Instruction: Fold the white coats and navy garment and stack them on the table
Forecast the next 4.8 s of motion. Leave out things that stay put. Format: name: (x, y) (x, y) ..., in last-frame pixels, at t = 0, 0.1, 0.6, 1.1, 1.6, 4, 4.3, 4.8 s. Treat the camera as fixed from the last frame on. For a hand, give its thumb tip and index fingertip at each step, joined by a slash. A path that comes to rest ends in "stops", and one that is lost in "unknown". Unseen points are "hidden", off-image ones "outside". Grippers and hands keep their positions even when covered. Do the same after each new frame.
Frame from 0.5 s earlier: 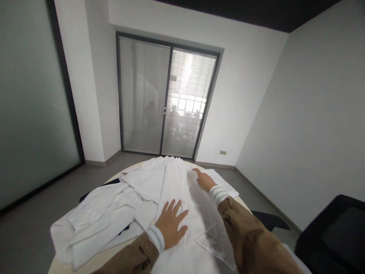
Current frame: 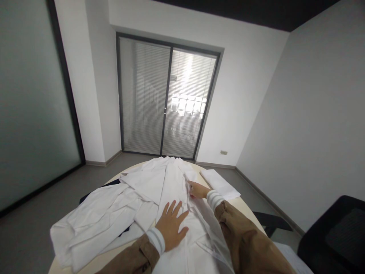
white coat: (189, 217) (189, 219) (189, 217) (190, 220) (196, 230) (186, 230) (185, 224) (183, 211)
left hand: (186, 229)/(189, 212) (186, 229)/(189, 212) (187, 229)/(188, 210) (185, 229)/(190, 206) (198, 245)/(203, 236) outside (166, 200)/(168, 192) (165, 179)/(169, 177)
right hand: (191, 192)/(185, 184) (194, 197)/(184, 187) (191, 186)/(188, 185) (193, 207)/(185, 195) (203, 223)/(193, 212) (201, 204)/(199, 194) (203, 199)/(199, 189) (200, 186)/(199, 178)

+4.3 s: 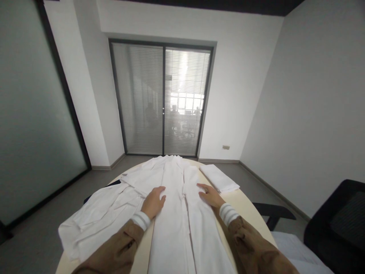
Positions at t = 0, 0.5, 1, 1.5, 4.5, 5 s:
white coat: (184, 217) (182, 205) (182, 210) (183, 218) (179, 223) (179, 222)
left hand: (164, 196)/(166, 188) (163, 176)/(167, 174) (174, 193)/(177, 181) (183, 248)/(200, 245) unknown
right hand: (201, 193)/(198, 184) (197, 181)/(197, 173) (195, 185)/(194, 178) (200, 206)/(196, 199) (198, 211)/(194, 202) (197, 216)/(193, 202)

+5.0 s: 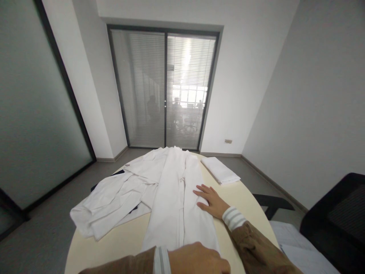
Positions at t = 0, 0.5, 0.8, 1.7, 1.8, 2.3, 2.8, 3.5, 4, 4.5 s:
white coat: (181, 209) (181, 200) (178, 195) (178, 197) (178, 198) (179, 203) (182, 205) (181, 200) (183, 196) (183, 191)
left hand: outside (199, 245)/(205, 221) (199, 247)/(205, 223) (196, 247)/(209, 239) (197, 249)/(210, 240) (164, 188)/(166, 180) (162, 193)/(165, 186) (164, 178)/(162, 172) (168, 165)/(167, 166) (170, 164)/(171, 162)
right hand: (198, 204)/(194, 192) (191, 183)/(195, 187) (184, 178)/(187, 180) (185, 176)/(186, 170) (184, 180)/(185, 174) (184, 189)/(184, 179) (189, 196)/(185, 187) (184, 247)/(176, 215) (199, 178)/(199, 173) (196, 168)/(195, 160)

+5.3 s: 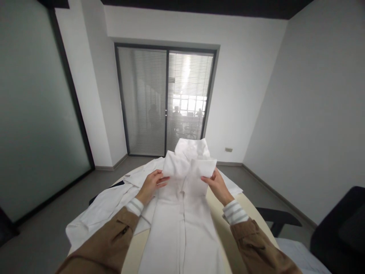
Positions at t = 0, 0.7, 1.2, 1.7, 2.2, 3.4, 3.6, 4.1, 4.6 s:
white coat: (185, 205) (181, 237) (181, 235) (185, 230) (186, 224) (187, 230) (187, 230) (190, 229) (190, 227)
left hand: (164, 173)/(163, 174) (163, 203)/(162, 199) (170, 185)/(171, 191) (171, 186)/(173, 190) (173, 187)/(172, 180) (170, 199)/(164, 190) (167, 205)/(164, 197) (169, 204)/(169, 202) (168, 196)/(170, 195)
right hand: (202, 177)/(203, 167) (207, 218)/(197, 210) (203, 198)/(203, 196) (203, 193)/(203, 190) unknown

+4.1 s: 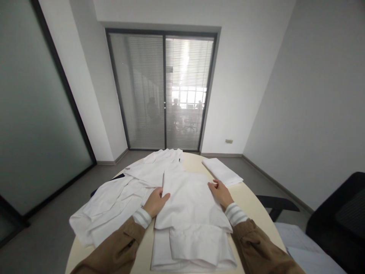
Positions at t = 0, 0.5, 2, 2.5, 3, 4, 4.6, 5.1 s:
white coat: (191, 217) (191, 215) (189, 210) (188, 214) (186, 215) (187, 208) stops
left hand: (169, 194)/(170, 193) (168, 187)/(171, 186) (169, 198)/(167, 205) (168, 196)/(168, 201) (169, 181)/(170, 187) (170, 171)/(171, 168) (169, 169)/(170, 174) (173, 177)/(167, 167)
right hand: (209, 183)/(211, 181) (205, 183)/(206, 182) (208, 197)/(203, 192) (206, 187)/(203, 193) (206, 179)/(203, 175) (209, 177)/(209, 172) (209, 173)/(206, 171) (207, 176)/(208, 170)

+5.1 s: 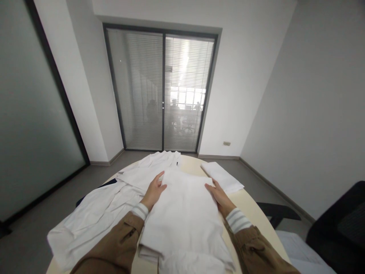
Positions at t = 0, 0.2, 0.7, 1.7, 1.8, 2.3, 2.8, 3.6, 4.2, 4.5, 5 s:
white coat: (185, 219) (184, 218) (183, 213) (182, 209) (181, 210) (185, 214) (183, 208) (182, 211) (183, 208) stops
left hand: (170, 185)/(163, 172) (169, 185)/(163, 173) (163, 188)/(164, 181) (160, 207)/(160, 198) (158, 208)/(160, 198) (165, 245)/(172, 220) (159, 206)/(161, 200) (162, 212)/(164, 209) (164, 212)/(165, 211) (174, 217)/(167, 194) (161, 211)/(167, 204)
right hand: (207, 184)/(207, 177) (204, 187)/(208, 176) (204, 198)/(206, 186) (201, 215)/(200, 195) (201, 213)/(198, 196) (206, 238)/(197, 196) (203, 211)/(198, 196) (203, 222)/(196, 208) (202, 224)/(197, 205) (199, 211)/(198, 194) (199, 211)/(199, 192)

